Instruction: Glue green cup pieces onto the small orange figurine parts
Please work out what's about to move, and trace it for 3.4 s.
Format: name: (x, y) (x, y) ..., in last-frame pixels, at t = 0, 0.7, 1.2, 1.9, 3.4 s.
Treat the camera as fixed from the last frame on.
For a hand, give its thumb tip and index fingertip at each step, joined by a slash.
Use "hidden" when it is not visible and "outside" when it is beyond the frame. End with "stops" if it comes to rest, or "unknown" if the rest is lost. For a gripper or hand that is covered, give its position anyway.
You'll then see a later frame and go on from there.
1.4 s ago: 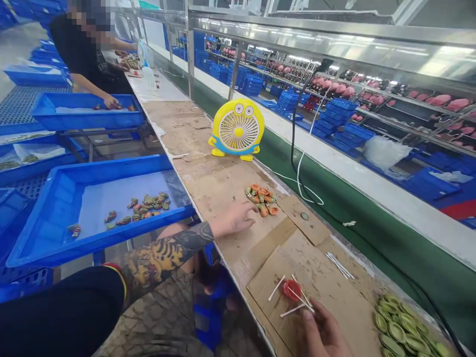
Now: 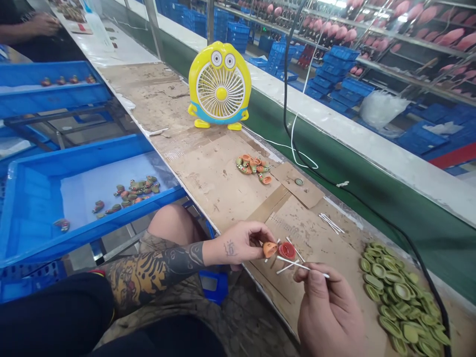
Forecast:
small orange figurine part: (269, 249) (270, 260) (270, 255) (270, 249) (264, 244)
left hand: (275, 257)/(274, 246) (277, 271)/(278, 257) unknown

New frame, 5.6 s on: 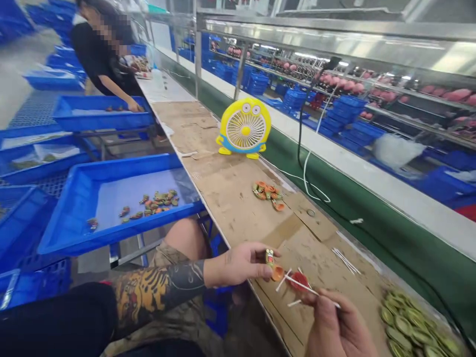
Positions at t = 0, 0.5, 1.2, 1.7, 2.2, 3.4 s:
small orange figurine part: (274, 268) (275, 271) (270, 266) (272, 265) (274, 284) (278, 289)
white cotton swab: hidden (303, 289) (321, 293) (309, 286) stops
green cup piece: hidden hidden hidden hidden (367, 344) (290, 298)
left hand: (277, 273)/(281, 255) (279, 278)/(282, 263) (276, 263)/(274, 261) (277, 266)/(274, 260) (283, 287)/(280, 281) (286, 318)/(285, 291)

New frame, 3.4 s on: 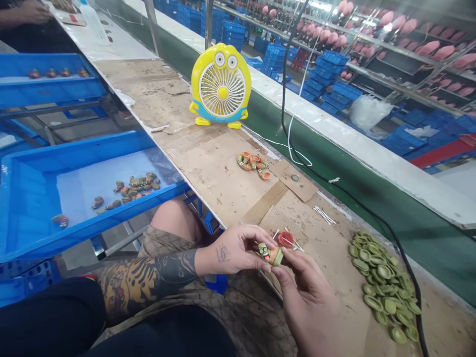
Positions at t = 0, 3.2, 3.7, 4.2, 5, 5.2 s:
white cotton swab: (293, 244) hidden hidden (298, 243) (304, 242) (298, 242)
bunch of orange figurine parts: (254, 164) (262, 167) (259, 186) (250, 183) stops
small orange figurine part: hidden hidden (273, 164) (273, 161) (248, 232) (253, 232)
left hand: (276, 276)/(274, 253) (272, 166)/(270, 155) (267, 188)/(265, 185) (274, 170)/(272, 165) (255, 244)/(254, 239) (261, 240)/(260, 233)

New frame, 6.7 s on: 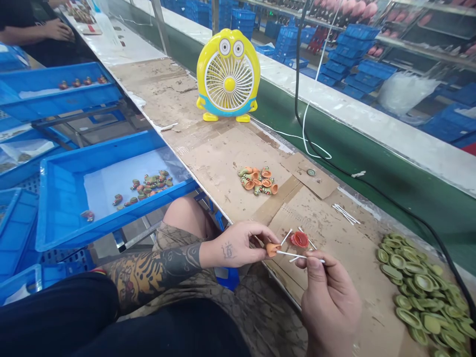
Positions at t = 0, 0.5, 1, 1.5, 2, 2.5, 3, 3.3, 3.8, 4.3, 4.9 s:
white cotton swab: (299, 256) (312, 243) (317, 249) (301, 251) (318, 246) (310, 241) (318, 250) (301, 251) (302, 249) (313, 243) (317, 247)
small orange figurine part: (272, 249) (271, 238) (276, 239) (276, 241) (271, 234) (268, 232) (273, 236) (274, 238) (274, 239) (270, 233) (276, 234)
left hand: (273, 257)/(279, 247) (271, 248)/(276, 235) (277, 251)/(278, 237) (279, 254)/(280, 241) (274, 243)/(275, 230) (273, 245)/(271, 228) (279, 250)/(279, 232) (279, 253)/(280, 235) (283, 255)/(282, 238) (278, 244)/(272, 231) (279, 234)/(273, 236)
right hand: (309, 257)/(305, 255) (317, 244)/(313, 245) (327, 250)/(322, 251) (309, 252)/(304, 251) (325, 247)/(322, 249) (314, 242)/(310, 243) (329, 252)/(323, 252) (309, 253)/(304, 251) (311, 250)/(305, 250) (319, 244)/(316, 246) (327, 248)/(322, 248)

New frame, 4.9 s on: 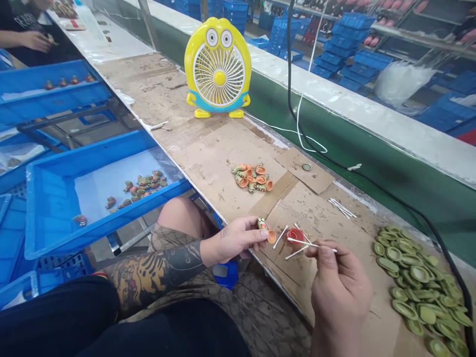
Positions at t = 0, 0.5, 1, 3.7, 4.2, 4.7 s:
white cotton swab: (311, 245) (295, 245) (319, 249) (310, 251) stops
small orange figurine part: (269, 233) (268, 239) (266, 239) hidden hidden (290, 273)
green cup piece: hidden hidden hidden (369, 273) (376, 286) (378, 305)
left hand: (272, 233)/(267, 235) (273, 235)/(270, 245) (270, 231)/(267, 243) unknown
right hand: (321, 245)/(317, 245) (303, 246)/(298, 245) (327, 252)/(323, 251) (356, 267)/(368, 264) (359, 278)/(375, 278) (361, 287)/(363, 283)

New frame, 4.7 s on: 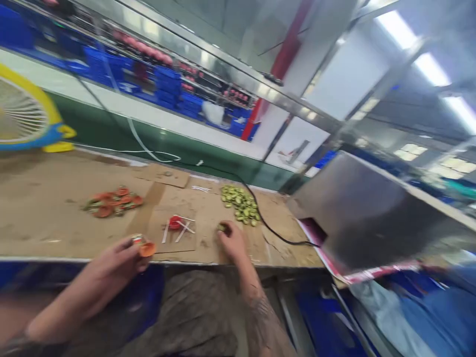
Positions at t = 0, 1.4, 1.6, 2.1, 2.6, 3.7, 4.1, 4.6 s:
small orange figurine part: (144, 247) (163, 249) (176, 247) (174, 254) (174, 262) (140, 251) (94, 244) hidden
green cup piece: (222, 228) (221, 243) (211, 245) (188, 252) (182, 258) (142, 246) (95, 239) hidden
left hand: (140, 246)/(142, 249) (167, 249)/(169, 248) (179, 252)/(180, 244) (178, 267)/(178, 248) (182, 276)/(179, 258) (140, 244)/(151, 243) (98, 237)/(106, 236) outside
right hand: (212, 226)/(215, 224) (221, 246)/(218, 241) (210, 248)/(211, 240) (188, 259)/(187, 246) (185, 262)/(183, 256) (208, 242)/(210, 240) (206, 239)/(208, 237) (183, 235)/(186, 235)

